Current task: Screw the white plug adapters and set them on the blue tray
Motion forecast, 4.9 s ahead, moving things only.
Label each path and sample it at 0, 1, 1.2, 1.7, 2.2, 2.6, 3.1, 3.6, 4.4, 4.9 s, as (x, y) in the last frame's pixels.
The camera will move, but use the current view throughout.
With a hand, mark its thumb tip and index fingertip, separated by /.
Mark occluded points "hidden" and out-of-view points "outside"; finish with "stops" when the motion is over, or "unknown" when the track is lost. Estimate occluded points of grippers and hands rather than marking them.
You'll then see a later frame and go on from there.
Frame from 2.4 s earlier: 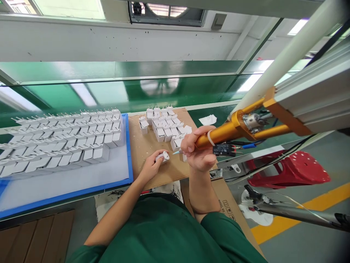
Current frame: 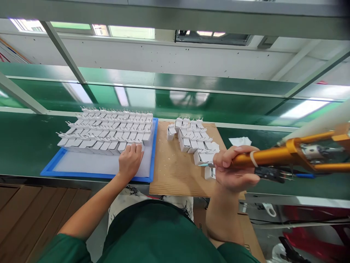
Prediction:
white plug adapter: (171, 132) (185, 168) (185, 168) (184, 165) (190, 165) (192, 165) (191, 164) (191, 165) (190, 165) (193, 166)
left hand: (142, 151)/(142, 151) (184, 177)/(188, 163) (189, 176)/(186, 162) (184, 170)/(183, 160) (188, 173)/(188, 158) (188, 173)/(190, 157) (187, 172)/(190, 156) (187, 173)/(189, 157) (192, 174)/(190, 159) (200, 174)/(194, 159)
right hand: (257, 180)/(238, 152) (253, 179)/(237, 153) (254, 180)/(237, 153) (252, 182)/(236, 153) (250, 181)/(236, 153) (247, 180)/(237, 153) (247, 178)/(236, 153) (246, 180)/(233, 153) (243, 188)/(229, 154) (241, 181)/(227, 154)

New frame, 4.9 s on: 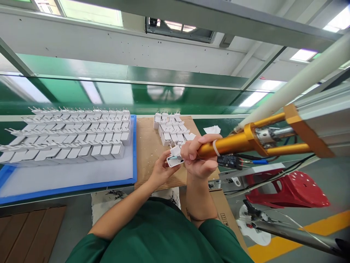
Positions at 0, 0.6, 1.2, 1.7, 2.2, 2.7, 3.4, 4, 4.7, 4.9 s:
left hand: (181, 165)/(175, 152) (181, 166)/(176, 153) (180, 166)/(175, 153) (179, 167)/(175, 153) (180, 167)/(175, 153) (178, 167)/(175, 154) (171, 158)/(172, 150) (169, 161)/(173, 150) (173, 163)/(172, 159) (173, 162)/(172, 158)
right hand: (213, 166)/(201, 144) (217, 169)/(203, 145) (217, 170)/(204, 145) (217, 169)/(205, 145) (216, 170)/(204, 145) (218, 177)/(203, 144) (227, 174)/(208, 142) (225, 170)/(208, 142) stops

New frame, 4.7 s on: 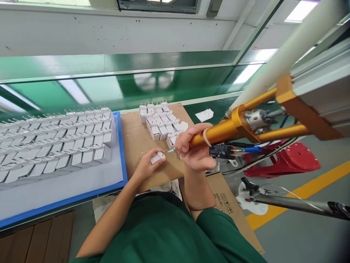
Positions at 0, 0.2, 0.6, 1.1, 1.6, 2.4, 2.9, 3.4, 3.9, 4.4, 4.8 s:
white plug adapter: (157, 158) (158, 156) (158, 158) (158, 159) (129, 152) (105, 154) (108, 154) stops
white plug adapter: (155, 132) (155, 132) (155, 132) (155, 132) (155, 132) (155, 132) (156, 131) (154, 132) (155, 149) (156, 149) (158, 148)
left hand: (165, 158)/(164, 154) (164, 158)/(164, 153) (164, 160)/(165, 152) (159, 160)/(157, 148) (134, 160)/(135, 153) (110, 159)/(111, 151) (160, 138)/(152, 123) (157, 138)/(152, 130) (156, 153)/(155, 147) (150, 148)/(156, 145) (159, 156)/(156, 144)
right hand: (212, 167)/(191, 134) (212, 166)/(192, 133) (212, 166)/(193, 133) (213, 164)/(193, 133) (214, 161)/(192, 134) (214, 157)/(193, 130) (218, 162)/(199, 135) (215, 162)/(195, 135) (217, 163)/(198, 136) (216, 163)/(198, 136) (213, 166)/(193, 137)

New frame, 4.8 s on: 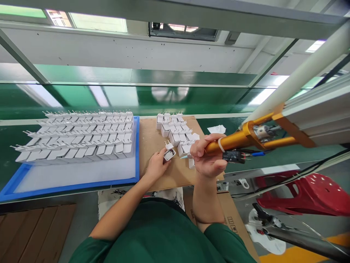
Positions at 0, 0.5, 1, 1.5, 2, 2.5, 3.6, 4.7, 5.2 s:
white plug adapter: (169, 153) (171, 156) (171, 158) (170, 158) (170, 157) (172, 159) stops
left hand: (168, 161)/(167, 150) (169, 164)/(170, 150) (167, 166)/(171, 149) (167, 166)/(170, 150) (167, 165)/(170, 149) (175, 167)/(172, 154) (181, 168)/(176, 153) (180, 169)/(175, 154) (176, 169)/(174, 155)
right hand: (223, 165)/(208, 141) (215, 162)/(204, 139) (214, 162)/(203, 140) (213, 162)/(202, 140) (213, 163)/(201, 139) (211, 173)/(201, 142) (211, 170)/(199, 143) (211, 170)/(198, 144) (213, 174)/(201, 144)

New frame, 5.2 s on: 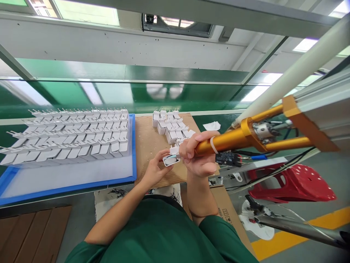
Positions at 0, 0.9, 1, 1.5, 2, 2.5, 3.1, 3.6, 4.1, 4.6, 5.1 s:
orange pneumatic tool with needle tip: (235, 137) (237, 137) (236, 137) (235, 137) (234, 138) (233, 138) (234, 138) (235, 137) (238, 136) (237, 133) (228, 117)
white plug adapter: (171, 158) (168, 153) (169, 154) (167, 162) (168, 162) (168, 162) (169, 162) (169, 163) (165, 165) (164, 164) (163, 157)
left hand: (174, 166)/(171, 153) (168, 158)/(172, 144) (168, 160)/(173, 145) (171, 166)/(170, 159) (170, 164)/(169, 161) (172, 167)/(172, 161) (163, 164)/(171, 161) (166, 162)/(172, 160) (167, 165)/(167, 163) (167, 163)/(169, 160) (166, 163)/(168, 165)
right hand: (212, 170)/(199, 141) (218, 164)/(204, 140) (218, 164)/(204, 140) (217, 162)/(204, 139) (217, 164)/(206, 139) (218, 165)/(204, 140) (219, 164)/(205, 140) (217, 161)/(205, 139) (219, 160)/(205, 138) (217, 155)/(204, 135) (199, 130)/(194, 119)

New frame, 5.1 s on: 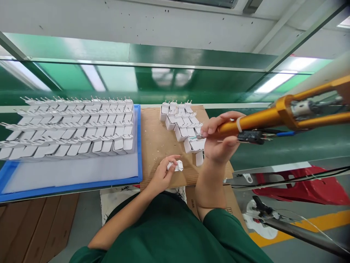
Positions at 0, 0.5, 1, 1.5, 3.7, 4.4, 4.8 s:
orange pneumatic tool with needle tip: (268, 118) (248, 101) (255, 102) (235, 77) (235, 77) (241, 74) (264, 106)
white plug adapter: (176, 166) (176, 167) (156, 169) (145, 190) (12, 173) stops
white plug adapter: (200, 158) (200, 158) (200, 158) (200, 158) (200, 158) (204, 157) (193, 165)
left hand: (175, 164)/(176, 167) (175, 172)/(177, 166) (157, 175)/(152, 167) (150, 190)/(149, 178) (103, 170)/(100, 161) (211, 176)/(198, 158) (184, 171)/(186, 163)
right hand: (233, 140)/(222, 120) (221, 110)/(221, 104) (220, 124)/(245, 110) (146, 214)/(158, 176) (232, 133)/(257, 119) (221, 89)/(230, 78) (241, 118)/(238, 107)

